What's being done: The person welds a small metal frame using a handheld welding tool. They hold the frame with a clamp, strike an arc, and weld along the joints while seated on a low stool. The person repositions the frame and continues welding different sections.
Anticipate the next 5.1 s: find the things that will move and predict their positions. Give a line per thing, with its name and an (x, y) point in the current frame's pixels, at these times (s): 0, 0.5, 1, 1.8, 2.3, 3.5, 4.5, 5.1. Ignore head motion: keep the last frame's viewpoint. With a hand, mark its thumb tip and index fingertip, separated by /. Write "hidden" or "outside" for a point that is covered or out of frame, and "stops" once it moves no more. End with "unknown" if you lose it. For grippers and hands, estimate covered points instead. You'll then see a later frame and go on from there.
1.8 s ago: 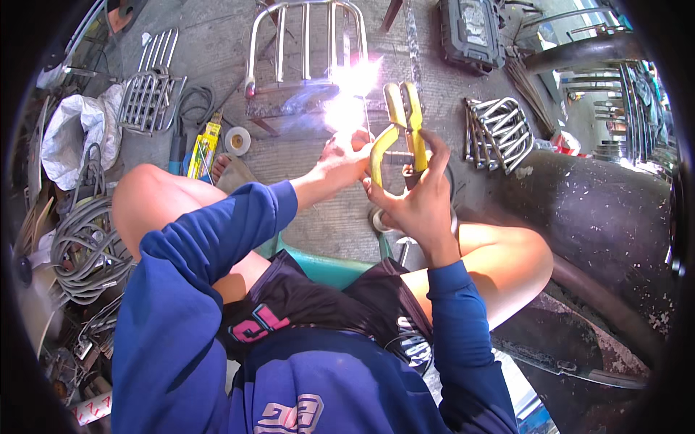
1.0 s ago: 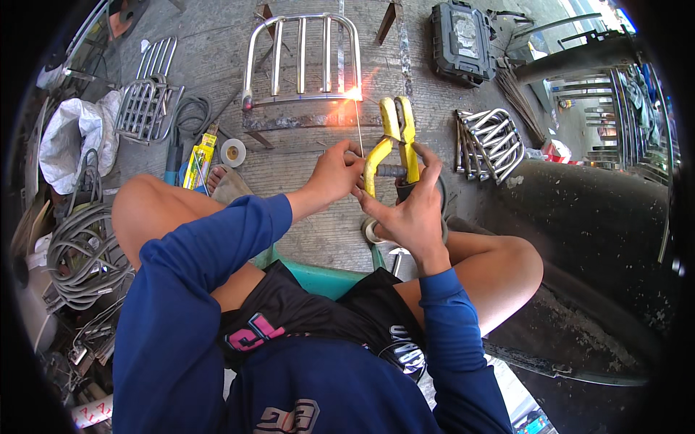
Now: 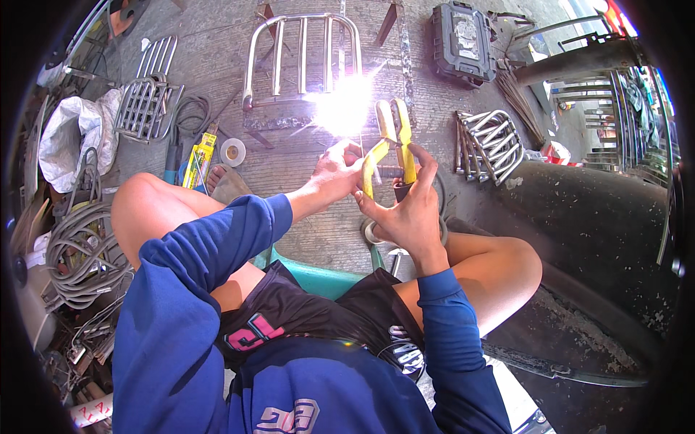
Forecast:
left hand: (370, 168)/(365, 158) (362, 163)/(362, 157) (371, 164)/(366, 158) (364, 160)/(362, 155) (369, 166)/(363, 158) (361, 161)/(362, 156) (357, 168)/(353, 164) (353, 166)/(349, 154)

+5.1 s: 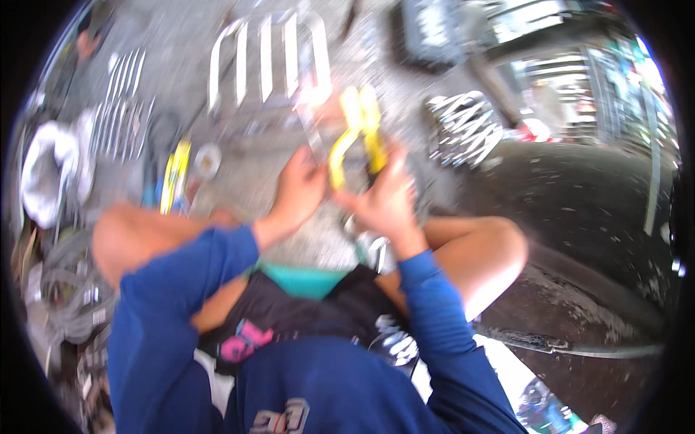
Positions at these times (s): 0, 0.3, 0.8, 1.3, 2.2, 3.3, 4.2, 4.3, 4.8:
yellow and black electrode holder: (370, 146) (399, 121) (419, 65) (370, 44) (378, 57) (407, 53) (460, 71) (459, 67) (469, 73)
thin welding filler rod: (315, 143) (302, 136) (287, 96) (290, 80) (352, 85) (400, 55) (458, 66) (459, 62) (477, 61)
U-shaped steel tube frame with bars: (267, 60) (267, 60) (267, 60) (267, 60) (267, 60) (267, 60) (265, 78) (271, 76) (288, 83)
left hand: (321, 166)/(317, 155) (305, 135)/(311, 126) (288, 89)/(304, 80) (261, 93)/(272, 79) (329, 68)/(322, 52) unknown
right hand: (331, 191)/(387, 136) (345, 161)/(419, 114) (371, 102)/(432, 57) (323, 82)/(331, 74) (348, 76)/(345, 74) (381, 64)/(367, 66) (478, 64)/(463, 57) (474, 61)/(460, 54) (488, 67)/(472, 57)

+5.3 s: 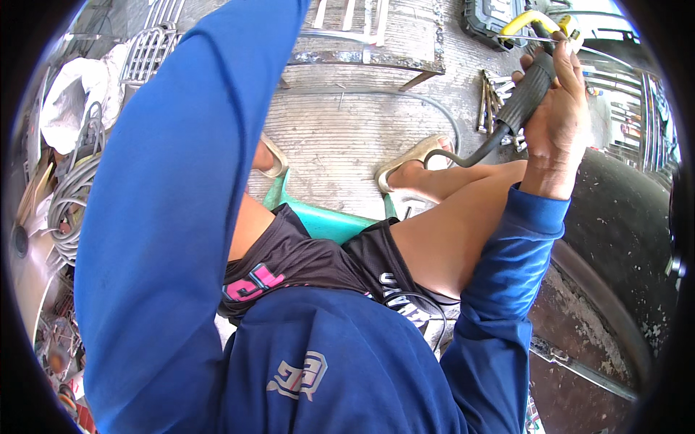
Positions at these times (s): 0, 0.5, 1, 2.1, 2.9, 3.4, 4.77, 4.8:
yellow and black electrode holder: (546, 48) (541, 41) (541, 32) outside outside outside (506, 17) (506, 15)
thin welding filler rod: (558, 40) (550, 35) (529, 31) outside outside hidden hidden hidden
U-shaped steel tube frame with bars: (345, 17) (320, 21) (322, 4) outside stops
left hand: outside outside (308, 3)/outside (340, 3)/outside outside outside outside outside
right hand: (564, 48)/(550, 35) (558, 44)/(543, 30) (523, 39)/(512, 40) outside outside outside outside/(496, 13) outside/(495, 12)

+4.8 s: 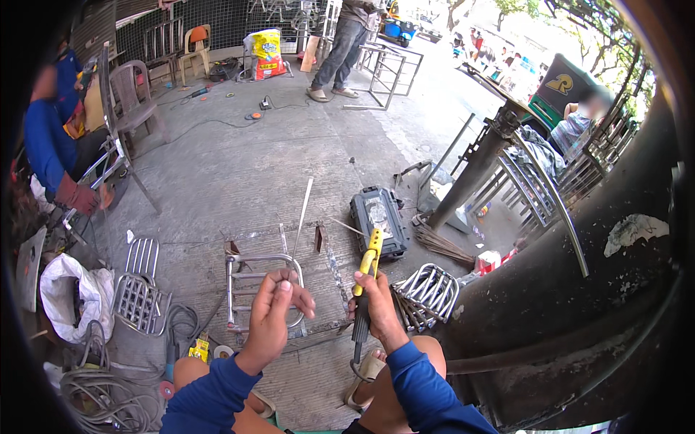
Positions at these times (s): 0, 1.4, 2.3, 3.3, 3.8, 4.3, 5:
yellow and black electrode holder: (367, 277) (342, 279) (331, 276) (320, 274) stops
thin welding filler rod: (298, 235) (253, 286) (277, 287) stops
left hand: (285, 282)/(296, 274) (267, 308)/(273, 318) (268, 302)/(280, 304) (269, 299)/(280, 300) stops
right hand: (356, 273)/(363, 273) (312, 286)/(344, 278) (303, 296)/(337, 273) (294, 301)/(328, 272) stops

